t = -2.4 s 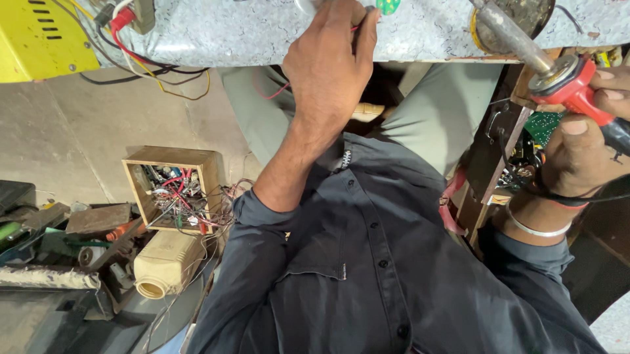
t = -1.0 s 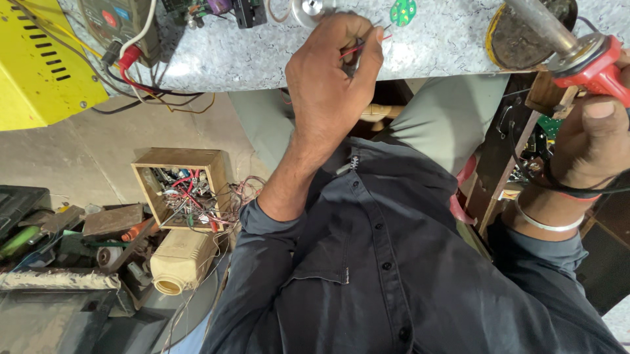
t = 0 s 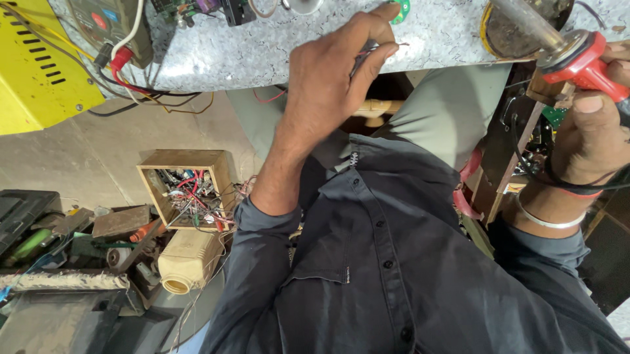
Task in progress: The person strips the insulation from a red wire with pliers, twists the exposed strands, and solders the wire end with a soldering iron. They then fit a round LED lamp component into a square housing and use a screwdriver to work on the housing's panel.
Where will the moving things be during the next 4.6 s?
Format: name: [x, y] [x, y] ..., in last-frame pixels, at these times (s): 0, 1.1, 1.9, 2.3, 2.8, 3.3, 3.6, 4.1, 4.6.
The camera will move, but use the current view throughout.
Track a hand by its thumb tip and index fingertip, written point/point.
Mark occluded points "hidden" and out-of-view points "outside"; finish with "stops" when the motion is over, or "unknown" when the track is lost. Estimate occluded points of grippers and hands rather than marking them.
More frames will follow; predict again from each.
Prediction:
red and black soldering iron: [575, 59] [539, 60] [505, 58] [499, 60] [490, 61] [485, 61] [478, 59] [481, 84] [529, 78]
thin red and black wires: [358, 59] [356, 36] [354, 32] [348, 25] [353, 22] [352, 22] [348, 28] [356, 51] [357, 50]
left hand: [390, 50]/[380, 42] [376, 20]/[363, 18] [377, 17]/[365, 19] [372, 6]/[365, 2] [380, 9]/[368, 4] [377, 8]/[367, 6] [374, 16]/[365, 9] [376, 42]/[362, 49] [379, 41]/[365, 43]
right hand: [583, 102]/[599, 68] [541, 95]/[558, 73] [509, 91]/[538, 71] [507, 93]/[533, 73] [505, 94]/[523, 73] [497, 95]/[516, 73] [483, 98]/[498, 74] [499, 119]/[515, 101] [538, 119]/[556, 98]

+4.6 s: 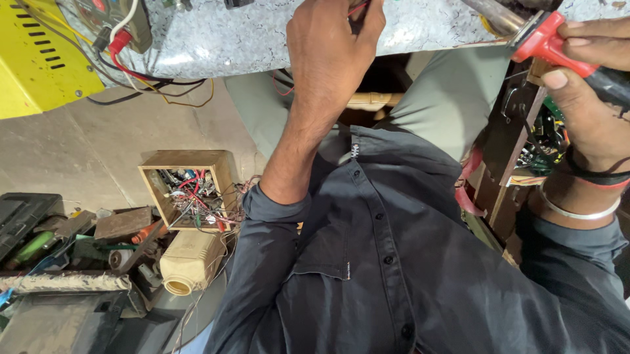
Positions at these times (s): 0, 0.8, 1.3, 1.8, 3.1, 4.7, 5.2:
red and black soldering iron: [538, 37] [561, 46] [572, 52] [581, 54] [536, 75] hidden hidden
small round green LED board: outside outside [417, 13] [417, 17] [417, 17] [394, 21] [397, 20]
thin red and black wires: [357, 10] [373, 23] [289, 88] hidden hidden hidden hidden
left hand: outside/[365, 3] [389, 35]/[404, 18] [409, 42]/[418, 26] [406, 42]/[423, 27] [406, 43]/[422, 28] [424, 63]/[436, 56] [436, 85]/[446, 77]
right hand: [549, 80]/[568, 57] [563, 86]/[586, 64] [578, 91]/[605, 67] [587, 94]/[610, 77] [554, 107]/[575, 90] unknown

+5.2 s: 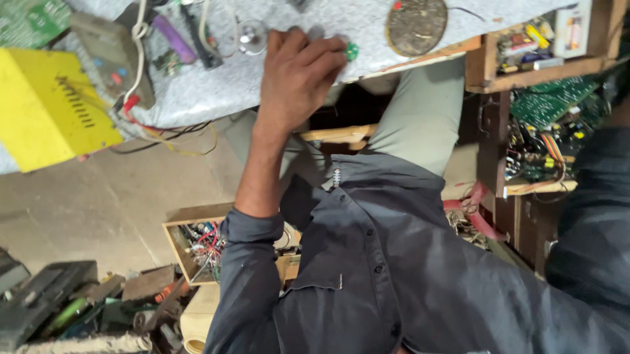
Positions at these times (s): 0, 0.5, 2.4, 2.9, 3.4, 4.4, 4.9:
small round green LED board: [350, 51] [342, 40] hidden hidden hidden [246, 22] [259, 21]
silver cone lamp reflector: [251, 38] [251, 38] hidden hidden hidden [282, 28] [288, 29]
thin red and black wires: hidden hidden [188, 132] [181, 124] [193, 128] [217, 33] [232, 71]
left hand: [339, 68]/[340, 58] [334, 62]/[334, 53] [159, 39]/[156, 53] [148, 33]/[142, 47] [148, 34]/[145, 54] [201, 28]/[197, 57] [226, 32]/[209, 22]

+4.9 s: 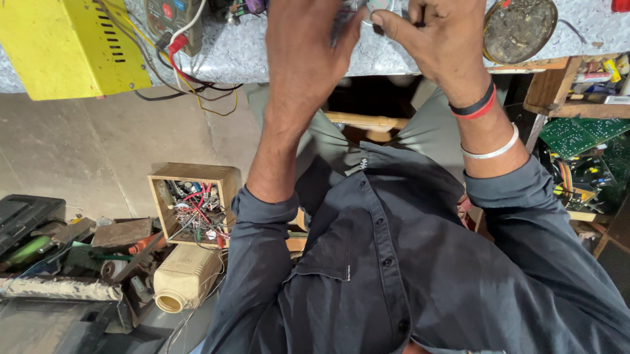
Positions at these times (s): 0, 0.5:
thin red and black wires: [337, 55] [338, 95]
left hand: [359, 14]/outside [382, 21]/outside
right hand: [384, 23]/[423, 30] [391, 19]/[404, 15]

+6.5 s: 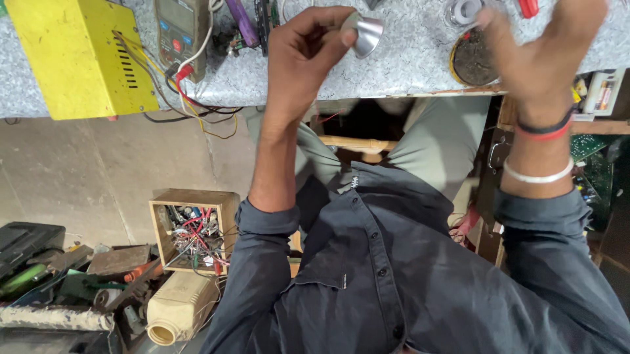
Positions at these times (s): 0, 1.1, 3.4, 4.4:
small round green LED board: [349, 27] [419, 79] hidden [398, 50]
silver cone lamp reflector: [365, 35] [429, 100] hidden hidden
thin red and black wires: [323, 119] [401, 134] hidden hidden
left hand: [351, 34]/[352, 15] [390, 84]/[412, 103] [356, 73]/[346, 50] [400, 64]/[392, 40]
right hand: [469, 34]/outside [413, 122]/[448, 72] unknown

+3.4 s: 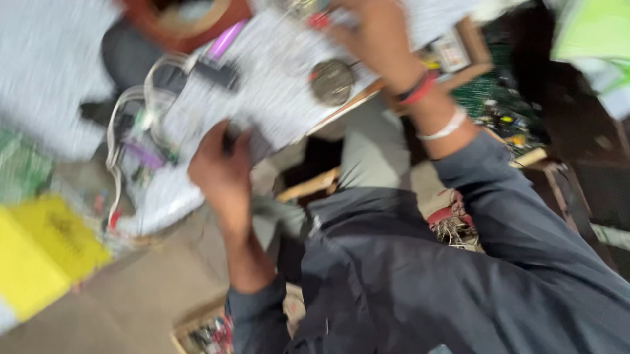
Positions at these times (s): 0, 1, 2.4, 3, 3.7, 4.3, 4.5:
small round green LED board: hidden [266, 102] [270, 101] [273, 105] [273, 105] [278, 111] [267, 112]
thin red and black wires: hidden hidden [259, 122] [260, 124] [260, 122] [266, 129] [272, 138]
small red-handled tool: hidden [285, 52] [269, 86] [270, 86] [271, 81] hidden hidden
left hand: [244, 135]/[225, 123] [275, 110]/[256, 98] [278, 109]/[260, 98] [280, 109]/[262, 98] [280, 109]/[261, 101] [285, 120]/[265, 104] [277, 120]/[272, 104]

